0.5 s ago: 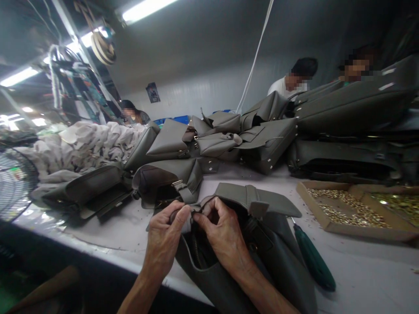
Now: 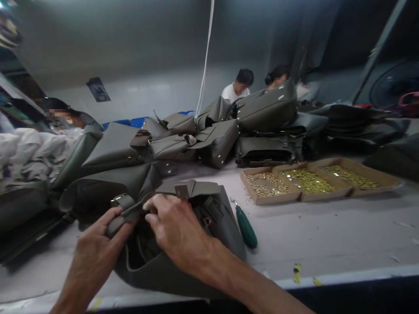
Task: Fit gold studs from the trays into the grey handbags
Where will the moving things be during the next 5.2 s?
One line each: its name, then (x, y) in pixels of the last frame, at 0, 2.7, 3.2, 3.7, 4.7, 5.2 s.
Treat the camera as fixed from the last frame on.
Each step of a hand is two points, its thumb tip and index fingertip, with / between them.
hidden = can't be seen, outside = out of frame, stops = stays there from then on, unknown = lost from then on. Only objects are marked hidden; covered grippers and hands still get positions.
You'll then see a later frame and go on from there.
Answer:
grey leather handbag: (183, 240) (195, 263) (194, 247) (195, 233) (210, 247) (203, 247)
green-handled hook tool: (245, 226) (220, 209) (196, 225) (167, 245) (182, 232) (172, 233)
left hand: (138, 217)/(132, 212) (185, 224)/(187, 221) (172, 210)/(173, 216) (143, 205)/(146, 212) (153, 214)/(153, 209) (150, 210)/(151, 211)
right hand: (150, 218)/(145, 218) (222, 212)/(201, 206) unknown

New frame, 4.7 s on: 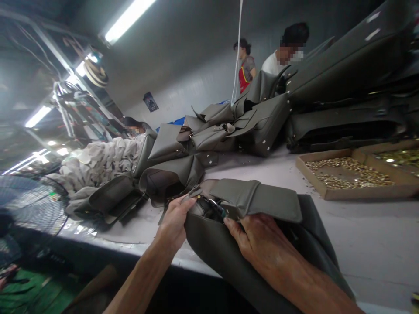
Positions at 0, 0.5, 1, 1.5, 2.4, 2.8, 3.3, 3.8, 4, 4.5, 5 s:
grey leather handbag: (262, 240) (255, 238) (248, 231) (254, 230) (251, 229) (250, 233) (252, 229) (251, 232) (255, 229) (254, 231) (218, 244)
green-handled hook tool: (229, 219) (219, 219) (219, 225) (218, 221) (215, 214) (210, 219) (210, 219) (206, 220) (197, 216) (201, 222) (368, 194)
left hand: (201, 199)/(201, 195) (198, 195)/(199, 196) (193, 191)/(195, 193) (191, 187)/(195, 192) (195, 193)/(195, 194) (193, 196)/(192, 197) (192, 194)/(193, 193) (190, 195)/(191, 195) (190, 196)/(190, 196) (196, 193)/(195, 194) (209, 177)/(210, 178)
right hand: (237, 224)/(225, 221) (224, 220)/(217, 213) (214, 208)/(216, 220) unknown

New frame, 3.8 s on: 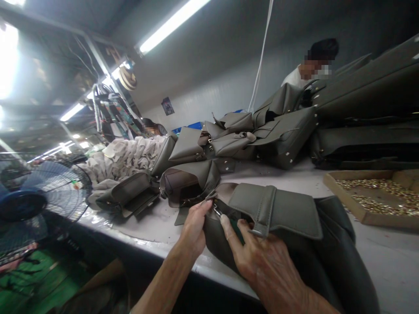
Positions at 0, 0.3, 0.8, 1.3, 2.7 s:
grey leather handbag: (282, 249) (284, 246) (286, 248) (250, 256) (241, 289)
green-handled hook tool: (234, 228) (226, 222) (232, 229) outside (417, 258)
left hand: (215, 200)/(214, 200) (213, 201)/(213, 201) (222, 199)/(219, 200) (242, 184)/(240, 185) (261, 218)/(248, 228)
right hand: (244, 237)/(223, 216) (229, 243)/(221, 222) (239, 253)/(229, 236) (408, 230)/(387, 201) (282, 249)/(274, 195)

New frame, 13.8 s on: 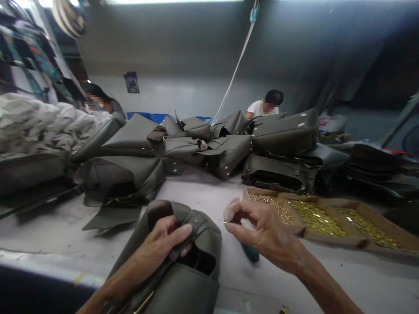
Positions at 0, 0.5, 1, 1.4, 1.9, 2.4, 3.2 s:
grey leather handbag: (172, 266) (154, 274) (154, 283) (153, 284) (158, 279) (158, 280) (164, 310)
small gold stud: (225, 222) (192, 222) (195, 226) (190, 225) (187, 220) (194, 220) hidden
left hand: (195, 223)/(195, 235) (185, 226)/(186, 238) (191, 230)/(194, 240) (189, 228)/(192, 239) (190, 225)/(191, 234) (189, 224)/(193, 234) (197, 235)/(198, 239)
right hand: (229, 226)/(230, 228) (199, 223)/(196, 224) (202, 226)/(203, 232) (193, 228)/(198, 230) (188, 218)/(196, 223) (194, 220)/(197, 218) (203, 223)/(214, 229)

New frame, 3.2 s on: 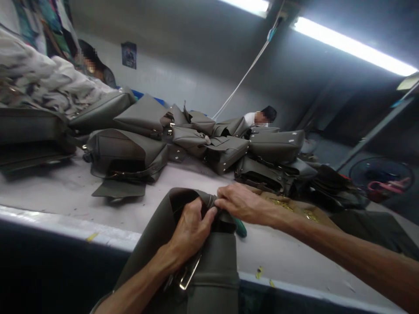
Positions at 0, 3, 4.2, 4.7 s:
grey leather handbag: (187, 257) (222, 219) (186, 214) (175, 224)
left hand: (215, 207)/(213, 212) (226, 194)/(218, 195) (181, 153)/(173, 167) (109, 225)/(138, 214)
right hand: (217, 200)/(224, 206) (240, 179)/(223, 186) unknown

